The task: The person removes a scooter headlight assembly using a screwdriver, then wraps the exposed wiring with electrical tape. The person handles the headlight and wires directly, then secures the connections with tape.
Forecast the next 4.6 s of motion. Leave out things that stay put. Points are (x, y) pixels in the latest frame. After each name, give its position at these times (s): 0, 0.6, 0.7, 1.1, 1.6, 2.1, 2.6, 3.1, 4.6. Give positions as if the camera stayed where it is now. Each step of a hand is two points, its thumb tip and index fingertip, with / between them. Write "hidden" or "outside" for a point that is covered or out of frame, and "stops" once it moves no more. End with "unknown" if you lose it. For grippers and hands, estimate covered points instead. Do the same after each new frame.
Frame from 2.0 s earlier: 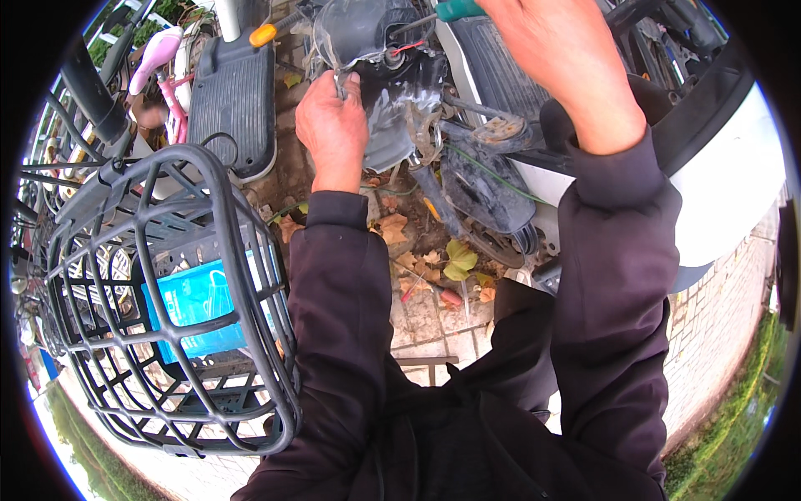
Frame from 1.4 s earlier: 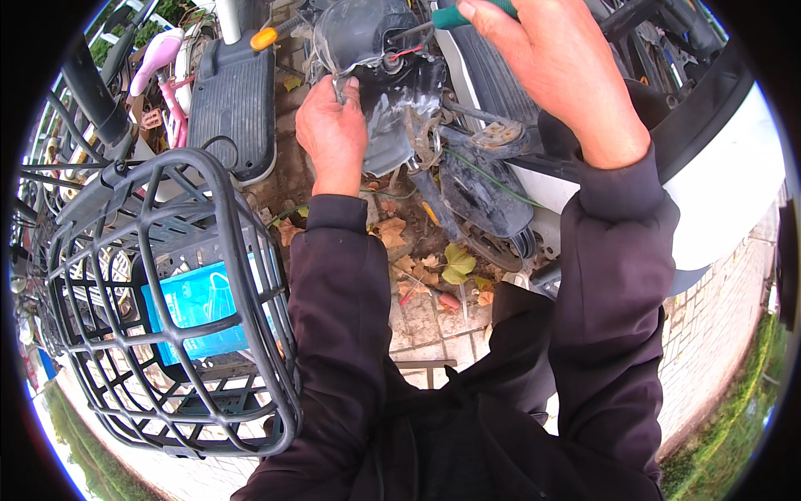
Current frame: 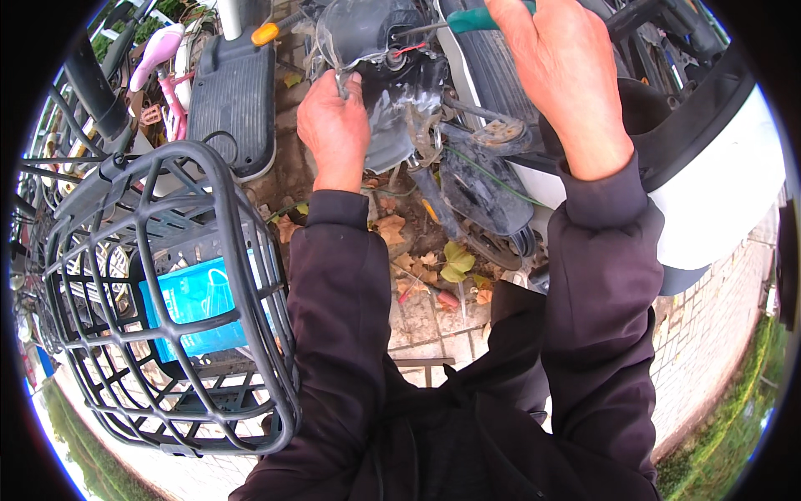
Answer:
green-handled screwdriver: (466, 20) (459, 16) (456, 14) (462, 18) (466, 16) (472, 28) (518, 60) (534, 163) (561, 194)
round black headlight with chrome rim: (368, 29) (367, 28) (368, 28) (369, 29) (370, 29) (371, 29) (369, 31) (355, 43) (360, 91)
black plastic housing with tape strips: (398, 115) (399, 114) (399, 114) (401, 115) (400, 115) (402, 115) (400, 117) (389, 129) (390, 145)
left hand: (358, 77)/(344, 86) (358, 76)/(345, 86) (359, 78)/(345, 87) (359, 76)/(347, 86) (360, 76)/(347, 85) (360, 76)/(346, 88) (363, 79)/(342, 85) (347, 92)/(337, 94) (333, 111)/(335, 140)
right hand: (494, 8)/outside (484, 5)/outside (485, 8)/outside (479, 7)/outside (492, 10)/outside (495, 28)/(507, 5) (540, 76)/(557, 53) (558, 166)/(565, 148) (573, 175)/(572, 157)

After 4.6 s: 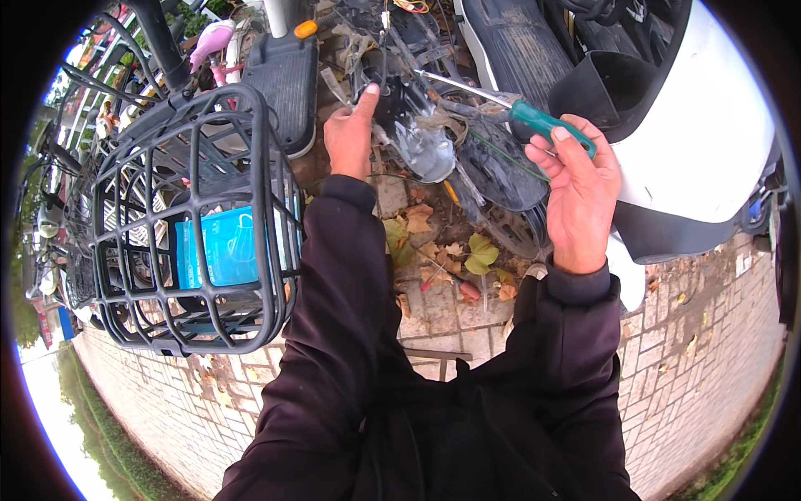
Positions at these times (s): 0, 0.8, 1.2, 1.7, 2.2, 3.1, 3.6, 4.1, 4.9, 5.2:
green-handled screwdriver: (522, 113) (528, 205) (552, 208) (534, 212) (508, 216) (484, 270) (478, 283) stops
round black headlight with chrome rim: (386, 78) (352, 102) (352, 102) (352, 102) (352, 102) (352, 102) (352, 102) (352, 102) (342, 88) (342, 81)
black plastic housing with tape strips: (416, 130) (409, 145) (409, 145) (409, 145) (409, 145) (409, 145) (388, 115) (457, 107) (490, 101) (486, 103)
left hand: (362, 94)/(365, 120) (449, 177)/(464, 192) (451, 250)/(450, 256) (430, 290)/(434, 291) (417, 283)/(420, 305) (379, 170)/(378, 169) (372, 154)/(374, 152) (374, 143)/(383, 150) (353, 105)/(386, 99) (352, 105)/(380, 95)
right hand: (563, 130)/(565, 118) (561, 195)/(564, 180) (582, 190)/(589, 185) (577, 196)/(583, 197) (553, 201)/(563, 196) (462, 278)/(464, 274) (412, 169)/(417, 145) (499, 98)/(497, 76) (548, 98)/(537, 80) (545, 104)/(536, 83)

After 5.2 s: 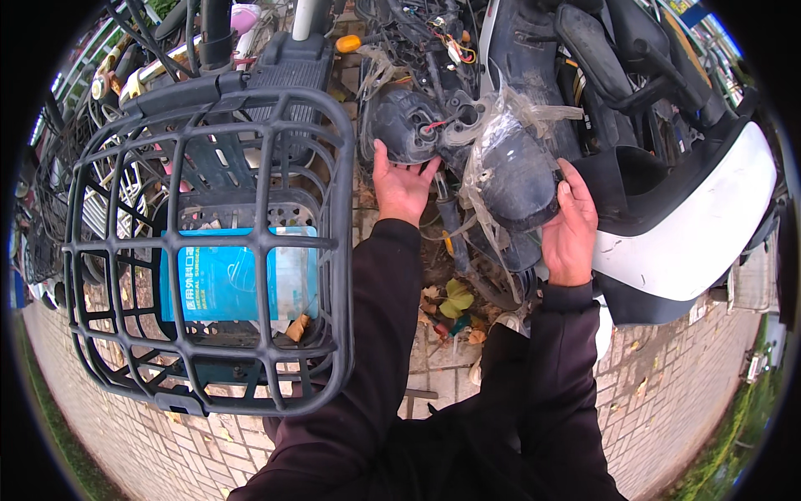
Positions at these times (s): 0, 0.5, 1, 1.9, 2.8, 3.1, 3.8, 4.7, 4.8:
round black headlight with chrome rim: (405, 124) (403, 106) (404, 101) (481, 96) (486, 91) (507, 82) (492, 96) (503, 101) (499, 102)
black plastic housing with tape strips: (517, 174) (517, 171) (507, 176) (477, 187) (495, 171) stops
left hand: (375, 138)/(397, 132) (362, 130)/(384, 111) (358, 123)/(381, 101) (438, 115)/(425, 88) (492, 134)/(456, 106) (492, 130)/(448, 86) (465, 145)/(435, 110) (460, 124)/(435, 102) (468, 128)/(445, 100)
right hand: (565, 184)/(558, 160) (561, 184)/(560, 160) (545, 196)/(542, 175) (496, 215)/(500, 225) (521, 132)/(549, 117) (518, 130)/(531, 104) (528, 140)/(534, 115) (536, 144)/(534, 125) (534, 146)/(534, 126)

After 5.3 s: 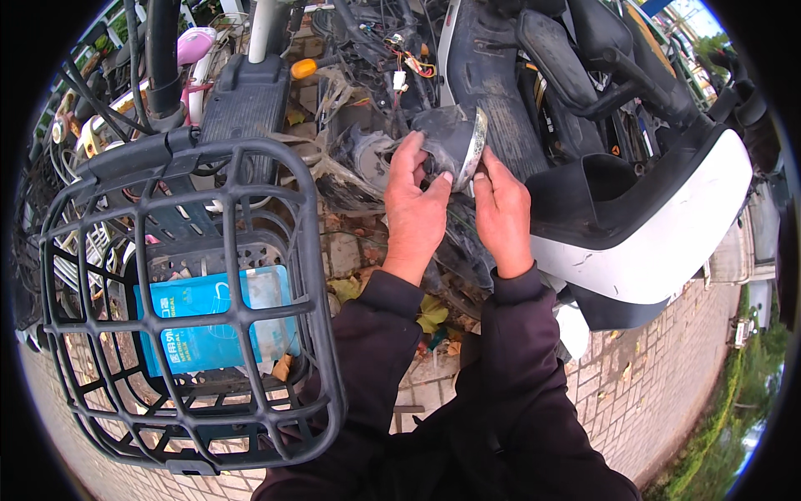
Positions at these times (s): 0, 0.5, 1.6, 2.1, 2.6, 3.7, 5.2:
round black headlight with chrome rim: (449, 147) (458, 145) (448, 145) (436, 146) (449, 141) (509, 153) (510, 136)
left hand: (446, 177)/(417, 135) (421, 176)/(393, 133) (421, 157)/(423, 165) (399, 158)/(405, 166) (400, 157)/(403, 159) (457, 156)/(461, 151) (487, 175)/(475, 142)
right hand: (480, 177)/(485, 151) (465, 175)/(493, 143) (458, 182)/(485, 140) (449, 188)/(474, 135) (485, 158)/(501, 130) (570, 179)/(535, 135) (562, 145)/(537, 120)

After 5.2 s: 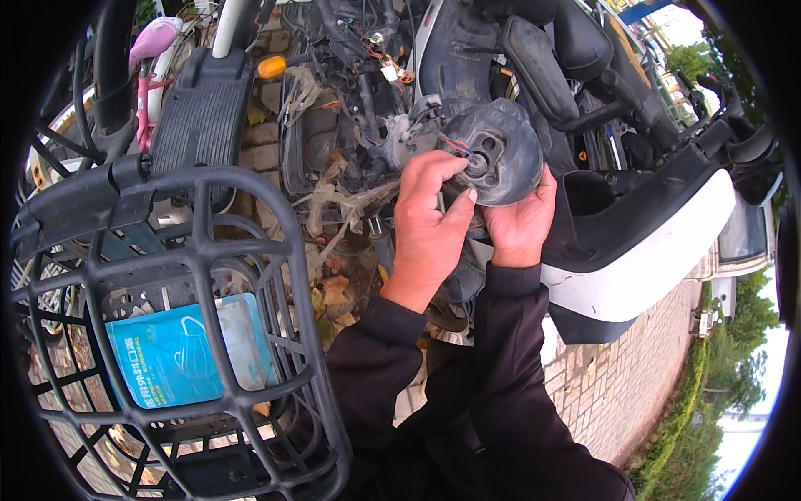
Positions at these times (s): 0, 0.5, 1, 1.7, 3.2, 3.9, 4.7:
round black headlight with chrome rim: (493, 153) (476, 141) (467, 139) (463, 139) (465, 148) (459, 153) (459, 169)
left hand: (468, 194)/(460, 161) (449, 175)/(427, 141) (441, 170)/(419, 135) (433, 171)/(411, 137) (397, 151)/(407, 137) (409, 155)/(412, 141) (410, 156)/(431, 145)
right hand: (544, 163)/(520, 135) (536, 160)/(516, 130) (515, 159)/(503, 128) (514, 163)/(502, 130) (519, 178)/(517, 148) (497, 182)/(513, 150) (476, 216)/(508, 136)

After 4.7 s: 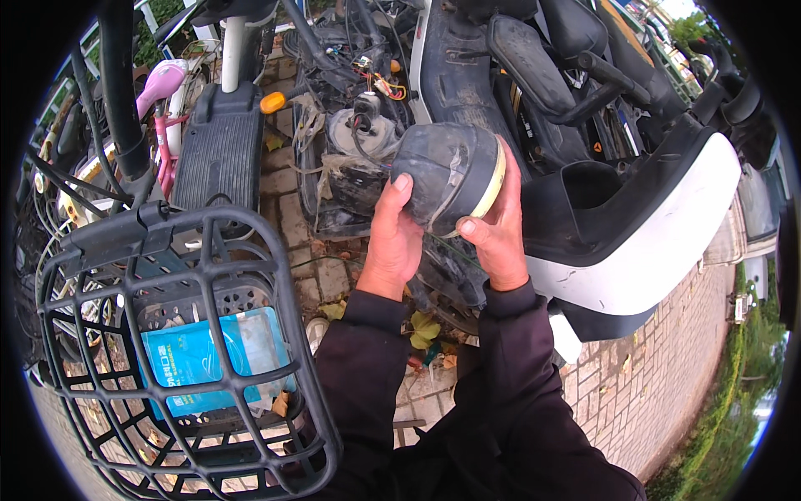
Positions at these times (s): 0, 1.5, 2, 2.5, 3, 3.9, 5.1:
round black headlight with chrome rim: (448, 177) (437, 181) (432, 193) (421, 185) (407, 183) (399, 192) (397, 189)
left hand: (398, 171)/(424, 157) (388, 179)/(417, 161) (369, 165)/(423, 167) (342, 178)/(388, 165) (341, 165)/(372, 160) (337, 183)/(358, 184) (396, 188)/(352, 178)
right hand: (460, 221)/(496, 137) (442, 233)/(479, 145) (447, 211)/(475, 154) (468, 182)/(471, 167) (455, 187)/(460, 172) (446, 206)/(451, 201) (438, 221)/(443, 206)

